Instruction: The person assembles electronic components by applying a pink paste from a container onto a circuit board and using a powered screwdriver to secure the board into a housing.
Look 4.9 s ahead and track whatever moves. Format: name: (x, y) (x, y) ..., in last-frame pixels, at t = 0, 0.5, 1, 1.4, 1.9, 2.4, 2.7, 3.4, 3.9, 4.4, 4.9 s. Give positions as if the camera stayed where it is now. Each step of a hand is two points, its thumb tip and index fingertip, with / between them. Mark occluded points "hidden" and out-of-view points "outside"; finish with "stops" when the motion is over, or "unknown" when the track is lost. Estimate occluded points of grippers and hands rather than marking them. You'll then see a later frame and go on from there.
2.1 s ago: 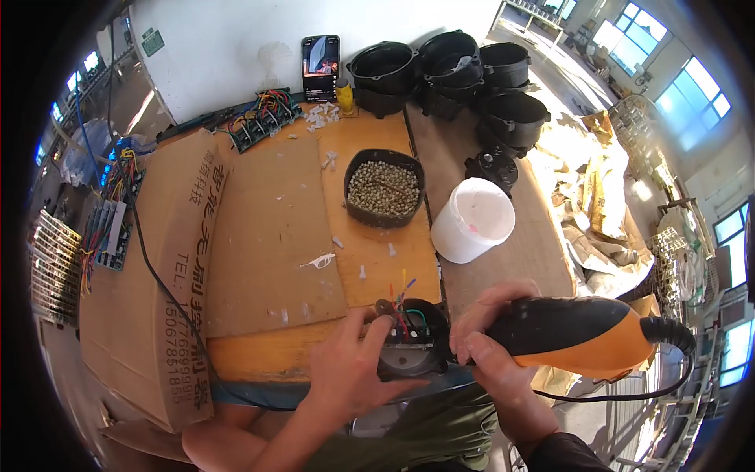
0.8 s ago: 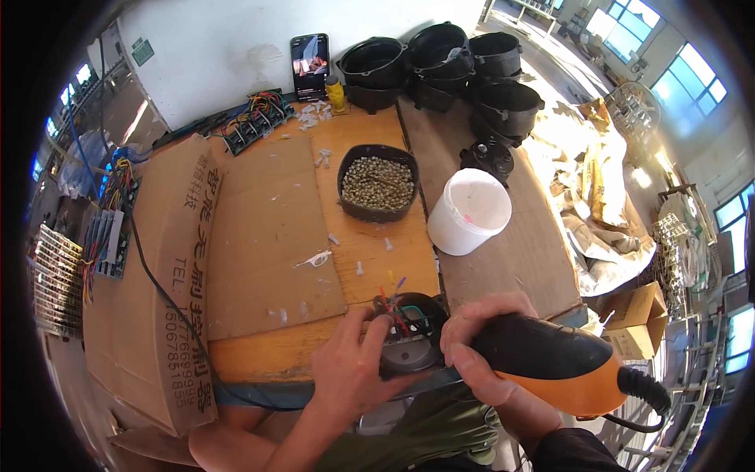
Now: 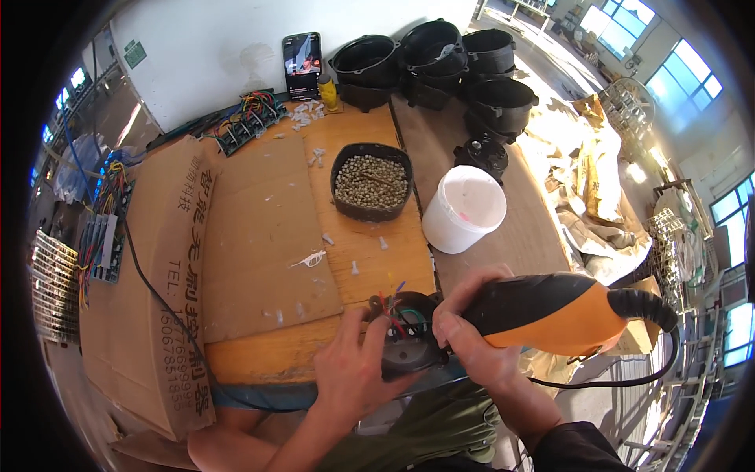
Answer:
orange and black electric screwdriver: (540, 314) (532, 340) (522, 358) (584, 306) (618, 322) (611, 351) (594, 327) (589, 295) (581, 350) (574, 349) (566, 362)
round black housing with wired board: (408, 334) (400, 335) (394, 331) (428, 318) (428, 318) (428, 318) (428, 318) (428, 318) (428, 318) (432, 334) (433, 335)
left hand: (415, 367)/(386, 322) (407, 366)/(382, 322) (410, 363)/(381, 314) (422, 363)/(388, 322) (308, 341)/(313, 331) (378, 384)/(383, 369) (395, 385)/(409, 378) (414, 414)/(438, 395) (437, 416)/(397, 368) (449, 366)/(390, 303) (456, 364)/(402, 305)
right hand: (439, 318)/(464, 284) (433, 336)/(447, 298) (424, 345)/(433, 305) (490, 330)/(503, 279) (610, 328)/(613, 290) (623, 366)/(623, 332) (603, 368)/(609, 321) (596, 332)/(590, 308) (622, 359)/(623, 329) (499, 363)/(533, 323) (473, 369)/(495, 340)

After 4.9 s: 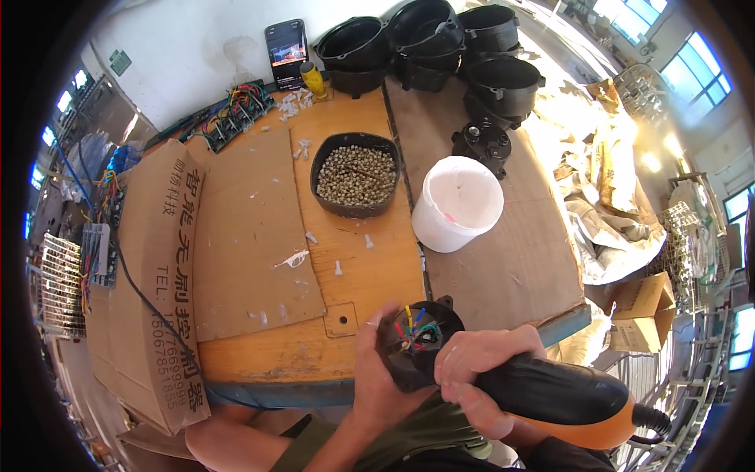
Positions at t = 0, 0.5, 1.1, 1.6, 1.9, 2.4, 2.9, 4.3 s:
orange and black electric screwdriver: (552, 399) (509, 370) (450, 331) (514, 404) (566, 324) (565, 357) (564, 358) (558, 278)
round black housing with wired board: (418, 343) (393, 335) (385, 330) (379, 326) (418, 335) (420, 334) (422, 333) outside
left hand: (445, 371)/(386, 310) (430, 356)/(381, 303) (438, 354)/(416, 309) (433, 355)/(385, 302) (444, 360)/(375, 298) (443, 360)/(377, 299) (444, 359)/(378, 299) outside
right hand: (447, 394)/(473, 367) (399, 363)/(414, 335) (371, 356)/(378, 310) (411, 402)/(415, 365) (467, 336)/(488, 299) (473, 352)/(498, 317) (473, 348)/(499, 315) (585, 257)/(544, 264)

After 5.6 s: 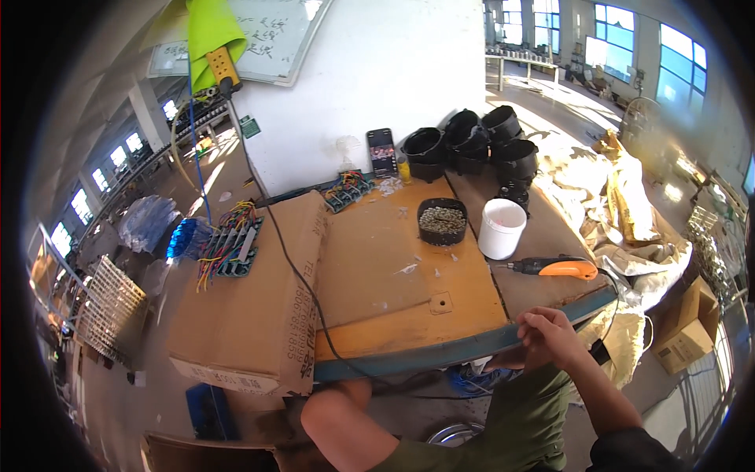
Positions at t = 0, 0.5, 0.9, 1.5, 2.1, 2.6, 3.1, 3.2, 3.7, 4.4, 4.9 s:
green circuit board with heat sink and wires: (236, 248) (228, 233) (213, 227) (204, 305) (325, 342) (368, 368) (390, 372) (390, 375) (387, 384) (387, 387) (446, 335)
circuit board panel section with heat sinks and wires: hidden hidden hidden hidden (274, 352) (330, 383) (366, 396) (365, 398) (362, 410) (354, 416) (194, 311)
small green circuit board with wires: hidden hidden hidden hidden (394, 332) (417, 346) (427, 344) (427, 344) (420, 349) (422, 354) (476, 318)
left hand: outside (246, 252)/(229, 237) (217, 234)/(205, 227) (158, 320)/(162, 320) (241, 349)/(244, 332) (361, 382)/(330, 360) (395, 385)/(360, 376) (394, 387)/(359, 379) (378, 397)/(345, 393) (373, 406)/(337, 397) (209, 315)/(185, 305)
right hand: (529, 316)/(519, 323) (444, 410)/(438, 406) (446, 415)/(442, 412) (373, 402)/(371, 390) (379, 329)/(360, 319) (406, 315)/(398, 331) (421, 310)/(420, 326) (420, 311)/(419, 326) (410, 319)/(408, 326) (405, 330)/(406, 339) (461, 296)/(447, 321)

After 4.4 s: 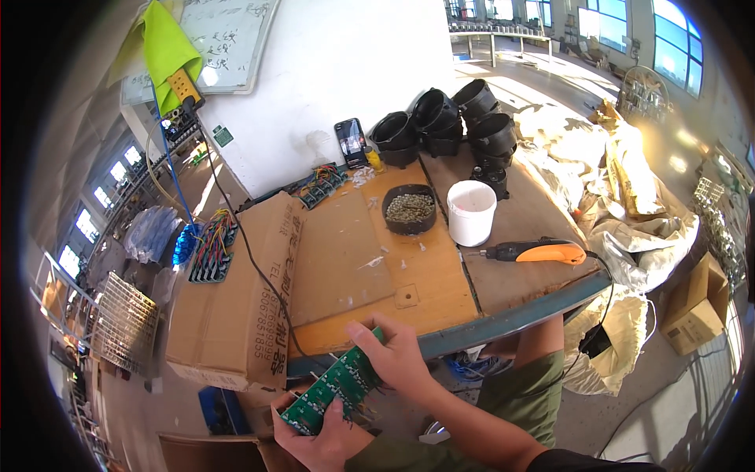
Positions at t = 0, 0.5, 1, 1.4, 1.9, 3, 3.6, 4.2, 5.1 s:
green circuit board with heat sink and wires: (337, 385) (396, 334) (390, 343) (371, 343) (379, 339) (341, 337) (284, 412) (296, 374) (432, 301)
circuit board panel section with heat sinks and wires: (307, 411) (173, 320) (227, 322) stops
small green circuit board with wires: (367, 354) (421, 317) (413, 326) (406, 331) (405, 330) (367, 326) (231, 286) (233, 295) (233, 295)
left hand: (328, 402)/(294, 392) (187, 322)/(167, 315) (334, 330)/(310, 319) (380, 329)/(372, 334) (386, 339)/(376, 331) (346, 332)/(334, 330) (259, 391)/(273, 381) (314, 376)/(284, 353) (432, 332)/(420, 327)
right hand: (349, 329)/(357, 337) (410, 293)/(398, 319) (400, 305)/(396, 328) (389, 321)/(383, 327) (387, 323)/(394, 325) (348, 320)/(366, 325) (234, 281)/(242, 291) (252, 299)/(263, 274) (455, 270)/(418, 286)

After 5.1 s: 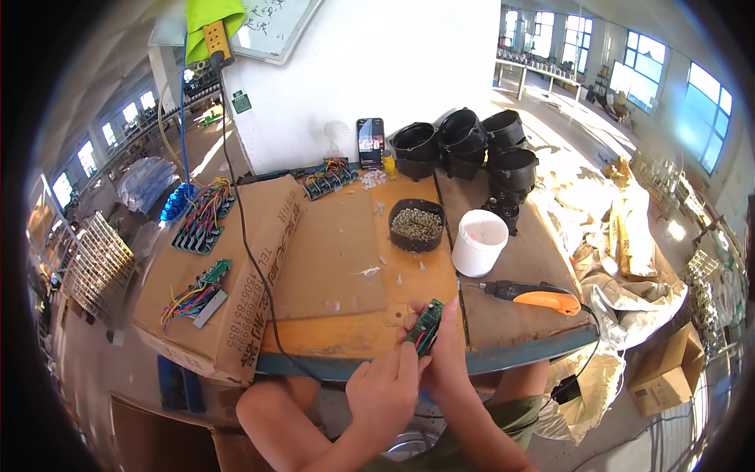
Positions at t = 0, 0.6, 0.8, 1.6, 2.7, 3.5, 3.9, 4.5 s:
green circuit board with heat sink and wires: (426, 327) (413, 358) (419, 349) (417, 353) (401, 354) (407, 362) stops
left hand: (420, 358)/(409, 352) (379, 322)/(376, 328) (374, 333)/(373, 341) (408, 353)/(397, 348) (414, 365)/(398, 331) (436, 381)/(404, 335) (437, 381)/(411, 340) (433, 381)/(409, 343)
right hand: (456, 300)/(413, 308) (429, 331)/(398, 355) (440, 320)/(403, 339) (430, 321)/(404, 343) (413, 344)/(401, 345) (473, 237)/(482, 235) (476, 234)/(481, 238) (496, 226)/(499, 234)

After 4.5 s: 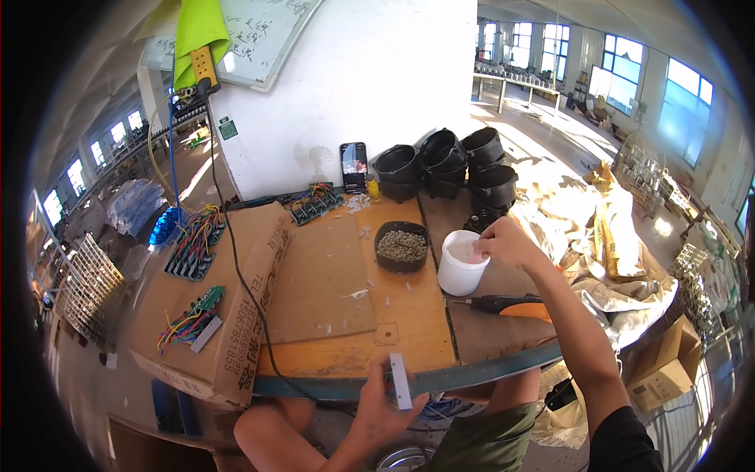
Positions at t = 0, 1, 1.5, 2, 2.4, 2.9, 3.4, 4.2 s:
pink plastic spatula: (475, 255) (469, 257) (487, 245) (479, 278) (425, 348) (430, 346) (424, 377) (487, 246)
left hand: (425, 395)/(400, 361) (434, 396)/(407, 365) (432, 397)/(403, 362) (428, 390)/(408, 350) (427, 394)/(409, 364) (420, 398)/(400, 361) (417, 399)/(393, 356) (424, 398)/(416, 362)
right hand: (479, 244)/(482, 251) (471, 247)/(472, 251) (513, 233)/(511, 244) (509, 272)/(503, 276) (462, 341)/(451, 337) (467, 341)/(460, 339) (459, 364)/(451, 362) (517, 244)/(513, 246)

